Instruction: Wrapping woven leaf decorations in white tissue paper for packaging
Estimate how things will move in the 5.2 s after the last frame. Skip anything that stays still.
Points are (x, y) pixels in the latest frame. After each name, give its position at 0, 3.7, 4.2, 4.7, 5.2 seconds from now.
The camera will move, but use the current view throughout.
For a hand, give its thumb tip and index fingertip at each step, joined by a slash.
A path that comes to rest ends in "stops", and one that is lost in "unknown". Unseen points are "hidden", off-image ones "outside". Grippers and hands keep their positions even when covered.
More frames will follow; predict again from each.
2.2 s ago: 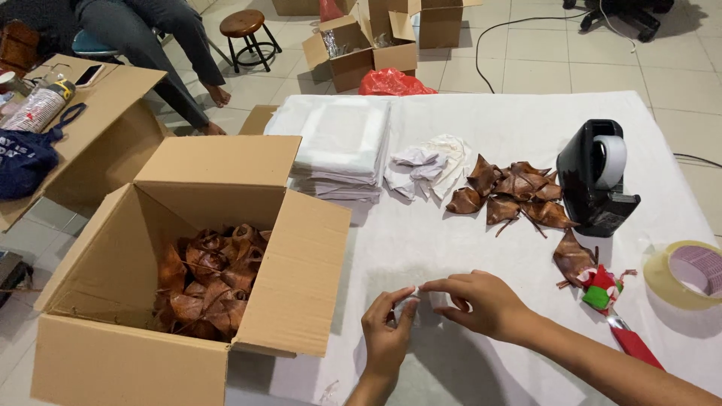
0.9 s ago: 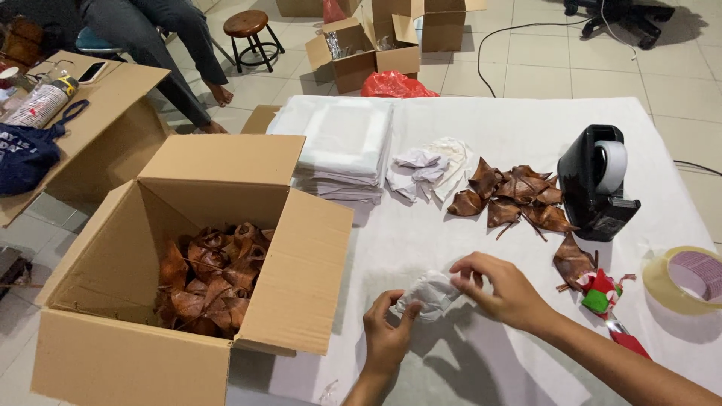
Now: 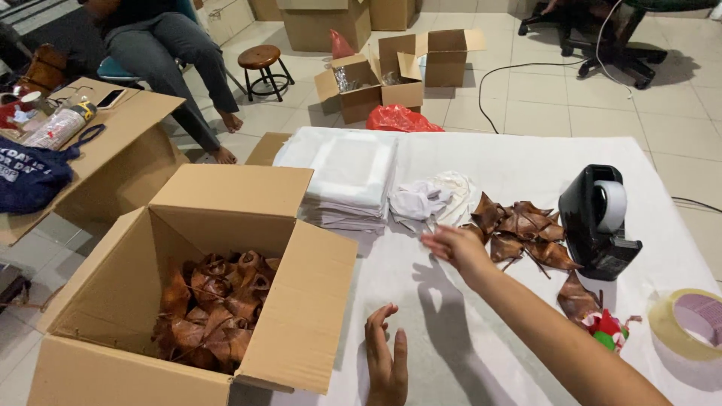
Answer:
white tissue paper sheet: hidden (413, 370) (453, 328) (438, 329) (438, 316)
left hand: (397, 334)/(393, 308) outside (431, 376)/(437, 376) (410, 353)/(426, 333) (442, 334)/(414, 288)
right hand: (437, 236)/(437, 228) (520, 256)/(508, 288) (490, 310)/(501, 313) (483, 295)/(475, 270) (456, 355)/(463, 285)

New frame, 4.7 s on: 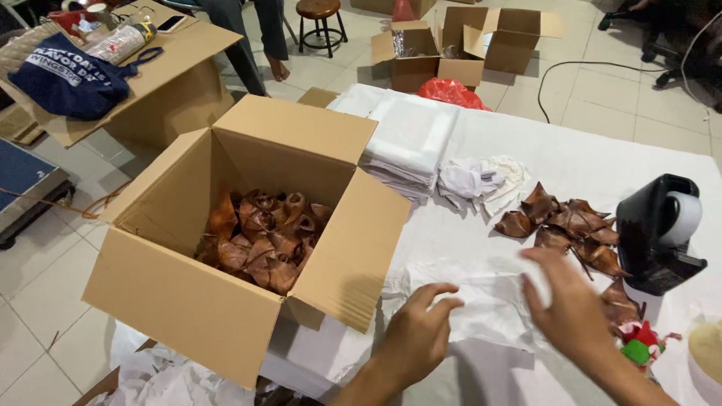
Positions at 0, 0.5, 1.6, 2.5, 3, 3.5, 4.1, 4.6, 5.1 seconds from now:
white tissue paper sheet: (474, 302) (467, 294) (473, 321) (476, 316) (482, 312) (461, 318) (465, 315) (466, 313) (468, 308)
left hand: (441, 319)/(461, 304) (469, 311)/(448, 262) (468, 352)/(440, 277) (462, 315)/(454, 276) (462, 318)/(446, 274) (411, 316)/(432, 304) (415, 324)/(426, 315) (408, 323)/(417, 319) (405, 321)/(413, 320)
right hand: (523, 281)/(520, 255) (476, 335)/(496, 270) (474, 339)/(478, 281) (480, 338)/(491, 276) (463, 321)/(466, 277) (492, 299)/(486, 294) (485, 329)/(484, 291) (494, 331)/(486, 289) (614, 291)/(618, 302)

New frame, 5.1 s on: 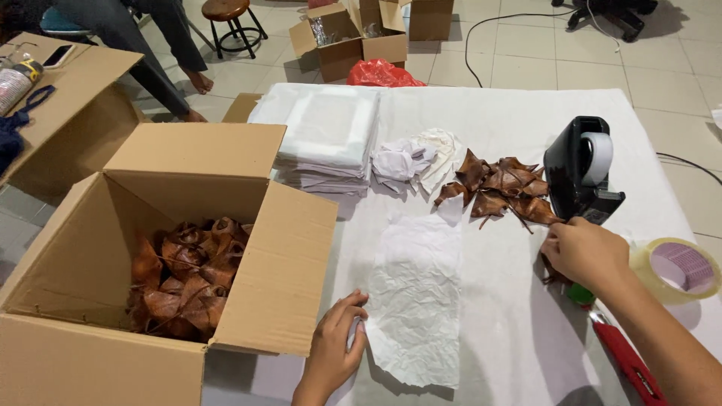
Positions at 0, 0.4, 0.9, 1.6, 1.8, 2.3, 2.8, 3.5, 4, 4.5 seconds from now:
brown woven leaf decoration: (555, 262) (552, 261) (422, 275) (417, 293) stops
left hand: (359, 324)/(366, 321) (373, 327)/(366, 322) (392, 346)/(368, 323) (390, 344)/(370, 322) (391, 344)/(370, 321) (390, 343)/(370, 320) (390, 343)/(371, 319) (389, 345)/(370, 319) (392, 347)/(378, 317) (382, 333)/(366, 327)
right hand: (551, 241)/(557, 250) (543, 255)/(551, 249) (431, 291)/(424, 294) (549, 262)/(538, 260) (561, 273)/(551, 274) (550, 278)/(553, 271) (554, 272)/(551, 271) (514, 260)/(520, 251) (413, 303)/(414, 303) (432, 300)/(412, 301)

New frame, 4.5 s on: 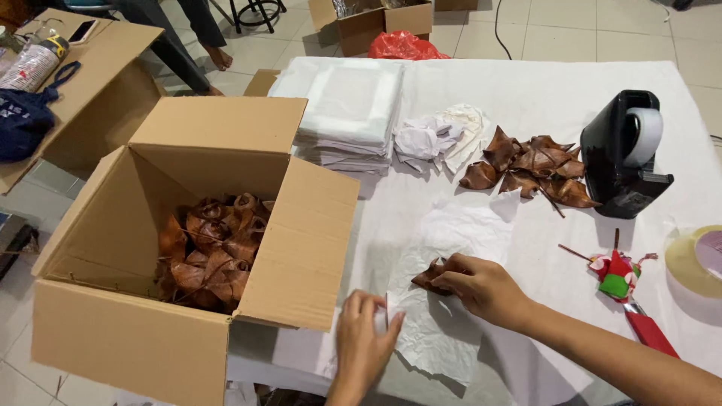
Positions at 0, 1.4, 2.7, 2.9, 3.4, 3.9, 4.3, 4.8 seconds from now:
white tissue paper sheet: (449, 282) (450, 279) (446, 260) (444, 258) (441, 264) (442, 264) (443, 253) (453, 254)
left hand: (402, 314)/(385, 306) (424, 367)/(425, 334) (419, 328)/(421, 327) (421, 310)/(416, 306) (408, 263)/(403, 264) (408, 263)/(394, 267) (466, 299)/(459, 262) (477, 307)/(475, 273)
right hand: (455, 283)/(434, 283) (447, 281)/(440, 284) (446, 289)/(439, 283) (475, 274)/(447, 274) (457, 275)/(460, 272) (462, 275)/(465, 269) (464, 273)/(471, 272) (506, 253)/(549, 279)

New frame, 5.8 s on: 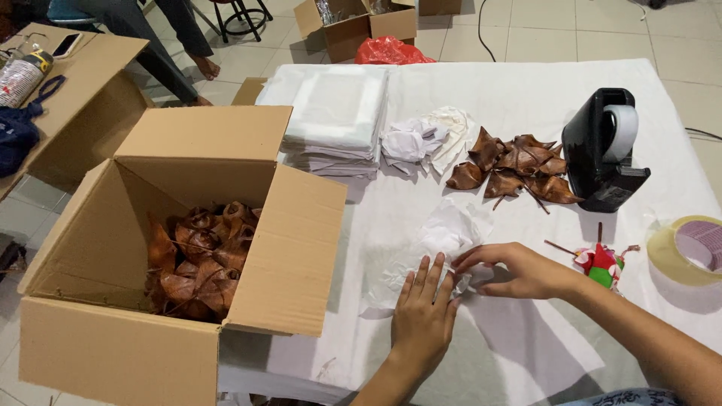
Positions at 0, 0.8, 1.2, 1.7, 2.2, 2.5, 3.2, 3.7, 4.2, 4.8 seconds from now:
white tissue paper sheet: (438, 250) (437, 248) (431, 250) (410, 279) (412, 277) (411, 276) (403, 267) (407, 268) (414, 268) (419, 268)
left hand: (456, 300)/(453, 273) (451, 298)/(455, 271) (452, 302)/(454, 275) (448, 305)/(443, 268) (413, 286)/(408, 254) (387, 274)/(382, 248) (412, 300)/(405, 303) (422, 301)/(423, 292) (422, 304)/(423, 294) (414, 304)/(421, 286)
right hand: (474, 291)/(455, 270) (468, 252)/(485, 228) (463, 257)/(469, 253) (448, 304)/(448, 306) (441, 310)/(431, 293) (435, 315)/(430, 302) (434, 306)/(426, 291) (449, 271)/(429, 249) (446, 282)/(440, 238) (436, 283)/(434, 266)

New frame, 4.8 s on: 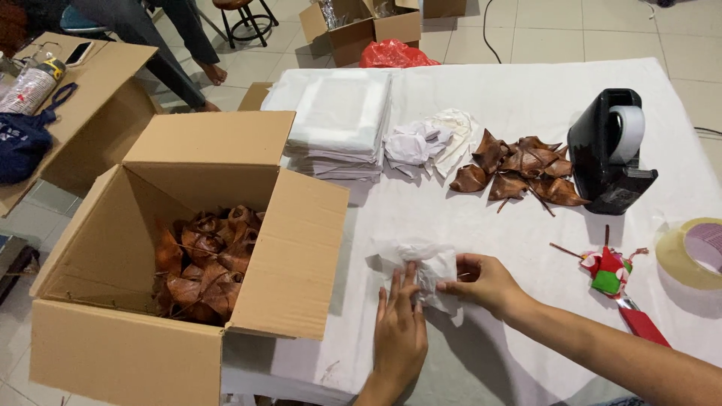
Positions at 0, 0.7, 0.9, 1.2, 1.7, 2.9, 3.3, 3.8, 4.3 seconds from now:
white tissue paper sheet: (422, 271) (413, 275) (417, 281) (417, 287) (420, 293) (438, 285) stops
left hand: (417, 308)/(423, 290) (415, 297)/(388, 276) (405, 292)/(410, 280) (394, 290)/(389, 298) (378, 283)/(403, 280) (426, 308)/(438, 285) (424, 299)/(436, 284) (419, 298)/(439, 280) (429, 297)/(433, 281)
right hand: (439, 287)/(437, 270) (427, 303)/(432, 293) (432, 307)/(435, 296) (433, 313)/(434, 299) (443, 316)/(450, 311) (455, 285)/(459, 284) (450, 278)/(460, 276) stops

